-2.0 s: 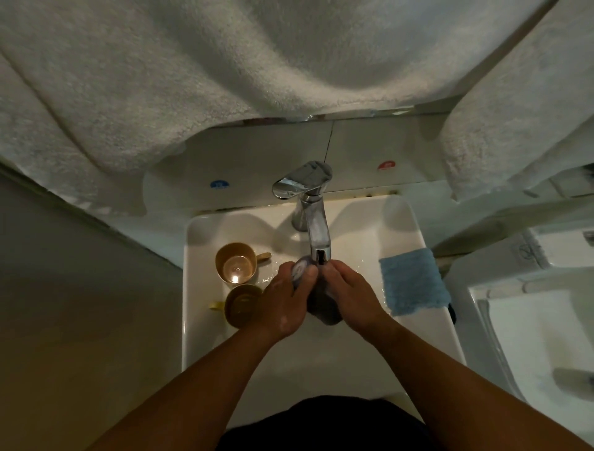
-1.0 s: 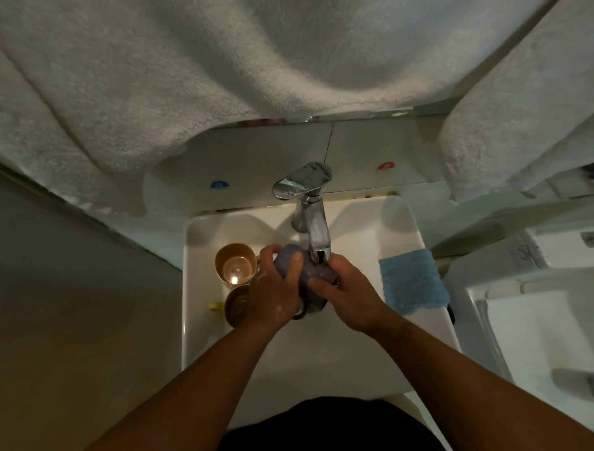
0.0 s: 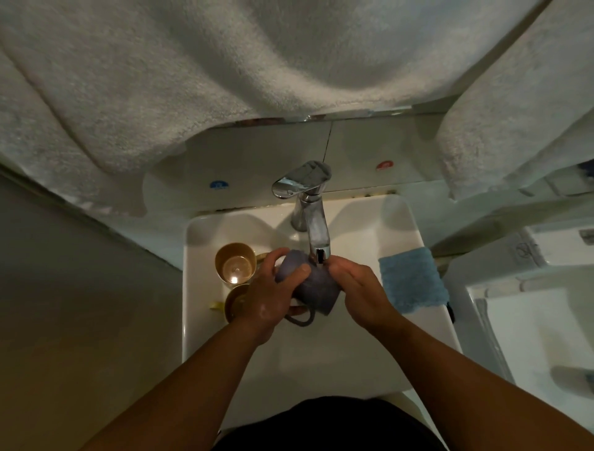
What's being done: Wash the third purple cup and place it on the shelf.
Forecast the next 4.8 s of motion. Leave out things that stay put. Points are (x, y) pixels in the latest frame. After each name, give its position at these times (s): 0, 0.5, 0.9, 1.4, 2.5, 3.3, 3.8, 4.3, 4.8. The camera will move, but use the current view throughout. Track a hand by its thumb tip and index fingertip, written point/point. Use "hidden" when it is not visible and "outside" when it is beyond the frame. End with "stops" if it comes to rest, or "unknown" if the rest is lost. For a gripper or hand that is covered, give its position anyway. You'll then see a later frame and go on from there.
purple mug: (309, 283) (324, 284) (326, 284) (315, 283) (313, 293) (310, 298) (320, 282) (318, 291) (323, 308)
left hand: (303, 264)/(289, 246) (328, 271)/(309, 258) (329, 320)/(313, 272) (304, 333)/(277, 278) (298, 332)/(287, 305) (324, 324)/(285, 279) (338, 295)/(302, 256) (337, 307)/(315, 278) (333, 333)/(314, 272)
right hand: (331, 263)/(318, 272) (341, 249)/(333, 257) (320, 286)/(333, 256) (295, 303)/(307, 272) (299, 312)/(312, 273) (320, 285)/(311, 282) (356, 239)/(340, 213) (310, 230)/(294, 182) (368, 293)/(363, 266)

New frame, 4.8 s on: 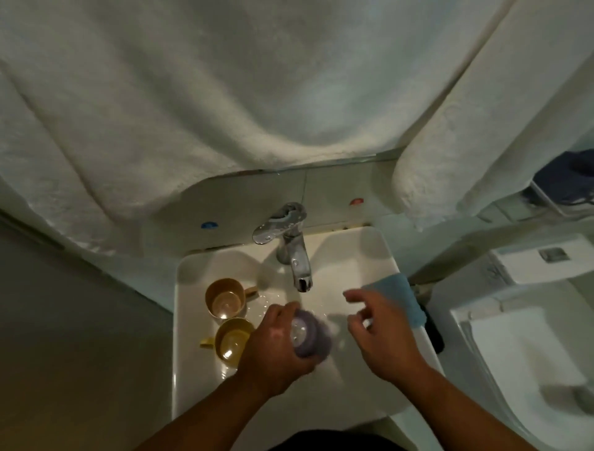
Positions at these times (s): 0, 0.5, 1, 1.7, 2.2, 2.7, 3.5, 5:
purple mug: (309, 336) (344, 344) (351, 339) (369, 332) (364, 332) (368, 334) (387, 324) (395, 321)
blue cloth: (397, 298) (391, 296) (387, 303) (405, 321) (391, 330) (399, 342) hidden hidden
left hand: (319, 360)/(299, 301) (348, 359)/(319, 318) (358, 354)/(322, 324) (371, 368)/(358, 308) (361, 366)/(353, 304) (361, 365)/(361, 303) (382, 355)/(378, 295) (388, 354)/(383, 294)
right hand: (349, 318)/(342, 292) (394, 323)/(388, 308) (389, 302)/(405, 284) (407, 311)/(410, 306) (404, 349)/(381, 326) (398, 338)/(388, 319) (402, 379)/(370, 320) (409, 348)/(386, 321)

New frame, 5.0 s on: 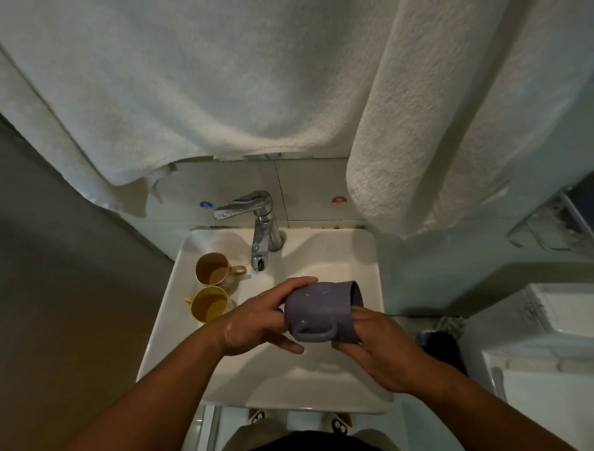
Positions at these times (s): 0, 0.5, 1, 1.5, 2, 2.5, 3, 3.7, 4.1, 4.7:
purple mug: (322, 312) (328, 308) (317, 308) (324, 295) (326, 300) (328, 303) (333, 306) (325, 297) (289, 299) (298, 300)
blue cloth: hidden hidden hidden hidden hidden hidden hidden (370, 308) (362, 295) (327, 296)
left hand: (296, 335)/(318, 284) (322, 333)/(315, 274) (317, 315)/(312, 283) (325, 332)/(306, 260) (324, 323)/(313, 269) (316, 306)/(318, 271) (325, 343)/(319, 267) (317, 325)/(303, 266) (292, 328)/(270, 283) (319, 324)/(295, 282)
right hand: (329, 340)/(319, 311) (345, 356)/(316, 303) (324, 341)/(305, 299) (332, 323)/(319, 295) (331, 339)/(317, 298) (329, 334)/(319, 302) (341, 331)/(329, 298) (346, 335)/(327, 290) (368, 294)/(365, 278) (343, 288)/(343, 261)

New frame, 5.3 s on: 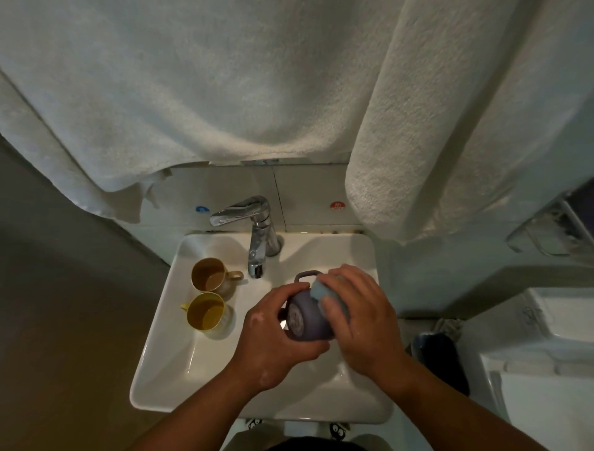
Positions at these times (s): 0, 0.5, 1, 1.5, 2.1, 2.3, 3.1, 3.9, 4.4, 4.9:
purple mug: (311, 314) (312, 314) (320, 299) (318, 308) (322, 306) (325, 305) (310, 315) (318, 307) (308, 304) (313, 298)
blue cloth: (326, 294) (324, 286) (356, 285) (345, 293) (360, 292) (382, 292) (330, 306) (353, 296) (366, 301) (386, 288)
left hand: (329, 347)/(308, 285) (334, 347)/(311, 280) (335, 331)/(303, 277) (338, 342)/(311, 291) (334, 347)/(312, 284) (321, 344)/(304, 279) (341, 346)/(318, 290) (327, 343)/(315, 285) (304, 345)/(301, 279) (309, 340)/(300, 273)
right hand: (328, 292)/(323, 275) (330, 290)/(323, 270) (352, 277)/(352, 255) (332, 303)/(327, 280) (349, 300)/(348, 277) (379, 276)/(374, 263) (315, 299)/(326, 296) (344, 275)/(344, 288) (338, 304)/(339, 296) (358, 289)/(371, 283)

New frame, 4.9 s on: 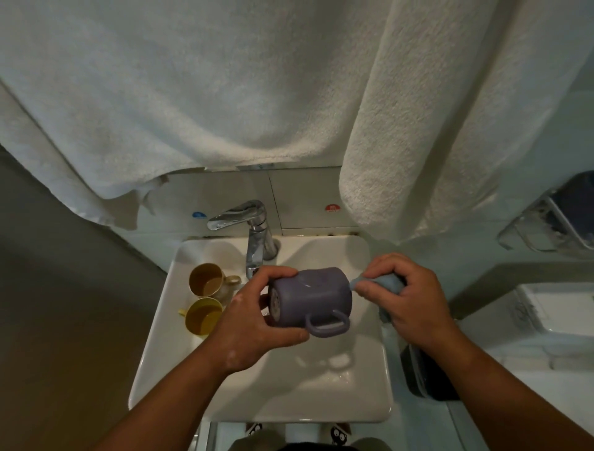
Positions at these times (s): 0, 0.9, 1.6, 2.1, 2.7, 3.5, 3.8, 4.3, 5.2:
purple mug: (310, 298) (310, 308) (321, 305) (310, 310) (313, 305) (311, 313) (308, 312) (322, 313) (312, 321)
blue cloth: (381, 285) (357, 308) (374, 289) (357, 313) (366, 300) (359, 307) (355, 313) (387, 284) (333, 306)
left hand: (307, 339)/(297, 273) (323, 349)/(299, 283) (321, 347)/(304, 284) (319, 350)/(298, 293) (319, 344)/(302, 285) (321, 358)/(299, 290) (316, 357)/(295, 289) (320, 354)/(303, 290) (331, 358)/(312, 293)
right hand: (354, 287)/(367, 281) (330, 300)/(333, 299) (366, 265)/(365, 267) (343, 298)/(344, 295) (352, 288)/(351, 288) (342, 297)/(343, 297) (342, 300)/(342, 299) (369, 264)/(368, 267) (330, 292)/(319, 282)

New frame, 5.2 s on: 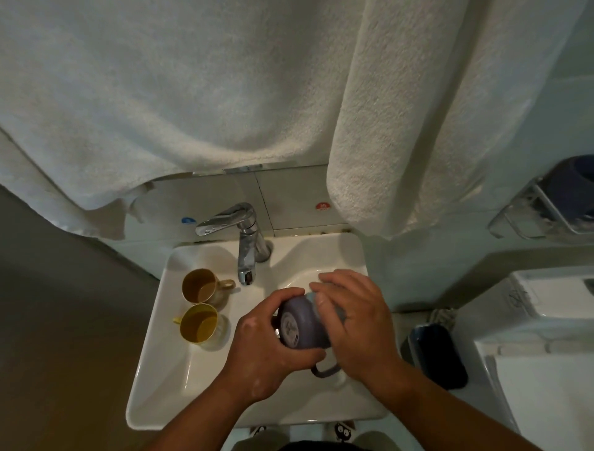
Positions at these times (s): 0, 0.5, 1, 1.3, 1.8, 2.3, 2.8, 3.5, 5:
purple mug: (306, 323) (312, 309) (310, 313) (304, 319) (317, 316) (312, 305) (316, 315) (317, 299) (301, 317)
blue cloth: (327, 307) (353, 282) (335, 289) (314, 303) (343, 285) (344, 289) (336, 284) (349, 313) (329, 319)
left hand: (327, 359)/(305, 294) (325, 349)/(296, 278) (329, 346)/(301, 287) (328, 354)/(303, 290) (325, 351)/(312, 283) (326, 342)/(300, 290) (321, 355)/(301, 284) (333, 344)/(299, 271) (325, 351)/(304, 293)
right hand: (322, 293)/(312, 283) (342, 270)/(356, 247) (330, 274)/(327, 265) (314, 301)/(307, 279) (334, 274)/(329, 263) (339, 277)/(336, 262) (344, 276)/(331, 262) (357, 274)/(345, 265) (316, 341)/(314, 290)

